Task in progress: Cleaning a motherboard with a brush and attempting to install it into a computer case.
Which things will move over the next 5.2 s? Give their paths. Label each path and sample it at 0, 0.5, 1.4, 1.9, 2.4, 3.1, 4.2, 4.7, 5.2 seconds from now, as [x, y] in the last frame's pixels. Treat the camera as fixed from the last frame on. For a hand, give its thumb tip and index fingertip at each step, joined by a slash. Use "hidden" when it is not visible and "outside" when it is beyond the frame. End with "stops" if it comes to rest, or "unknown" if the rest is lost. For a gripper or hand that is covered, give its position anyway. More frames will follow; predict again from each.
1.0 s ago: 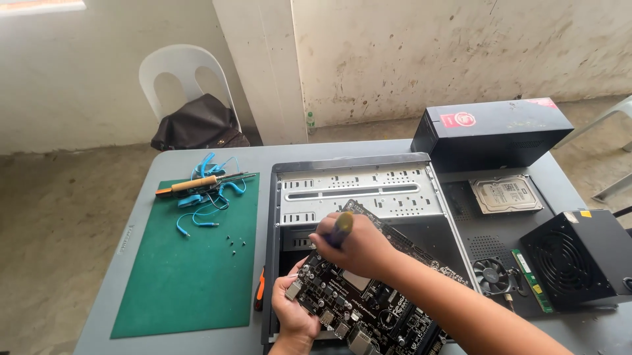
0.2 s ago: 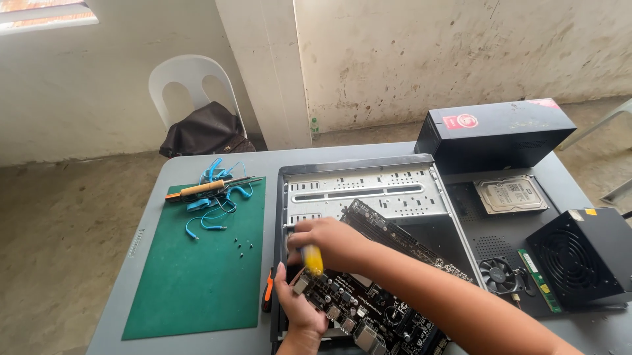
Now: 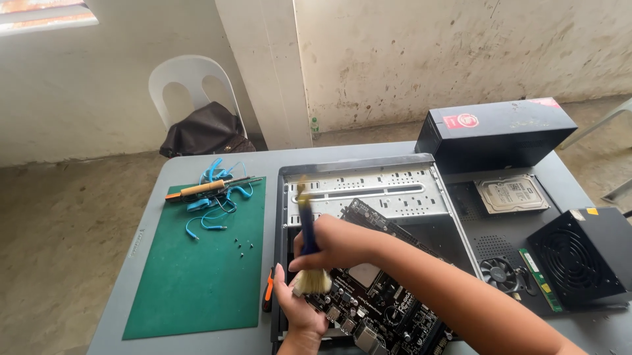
black motherboard: [380, 286] [379, 285] [381, 283] [379, 285] [381, 282] [358, 218] [345, 152] [368, 215] [373, 231]
blue and yellow brush: [308, 237] [323, 212] [336, 200] [365, 241] [339, 276] [416, 245] [386, 209] [344, 212] [340, 221]
square silver CPU chip: [364, 273] [364, 268] [364, 268] [358, 271] [353, 250] [344, 211] [331, 170] [347, 222] [344, 208]
left hand: [280, 273]/[288, 263] [294, 264]/[310, 257] [300, 268]/[307, 268] [299, 271]/[311, 266] [300, 270]/[310, 269] [294, 234]/[296, 224] [276, 186]/[275, 174] [294, 228]/[297, 221] [300, 243]/[301, 235]
right hand: [291, 263]/[301, 259] [300, 237]/[312, 230] [326, 217]/[332, 217] [341, 234]/[353, 249] [322, 291]/[342, 286] [363, 269]/[369, 262] [334, 188]/[339, 203] [357, 234]/[350, 204] [355, 234]/[348, 200]

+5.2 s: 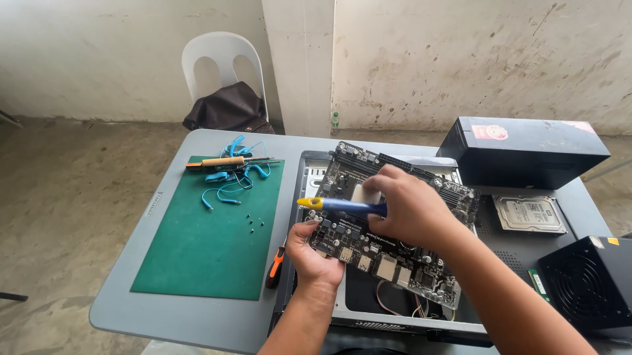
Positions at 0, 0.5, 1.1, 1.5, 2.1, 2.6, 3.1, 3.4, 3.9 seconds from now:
black motherboard: [391, 223] [394, 229] [392, 229] [383, 217] [363, 207] [347, 204] [343, 215] [353, 241] [374, 265]
blue and yellow brush: [360, 208] [360, 213] [360, 200] [355, 227] [359, 229] [405, 215] [451, 243] [472, 244] [454, 227]
square silver CPU chip: [366, 196] [367, 203] [360, 213] [358, 202] [341, 195] [328, 194] [321, 204] [332, 226] [352, 247]
left hand: [318, 224]/[320, 217] [323, 225]/[325, 218] [318, 229]/[319, 222] [322, 228]/[325, 222] [295, 218]/[303, 217] [281, 222]/[286, 213] [275, 232]/[282, 220] [283, 251]/[290, 241] [304, 264]/[309, 258]
right hand: [373, 222]/[371, 190] [368, 231]/[366, 200] [368, 210]/[377, 200] [327, 217]/[339, 235] [331, 224]/[349, 247] [382, 208]/[396, 231] [418, 226]/[412, 247] [438, 226]/[431, 243] [432, 219]/[426, 229]

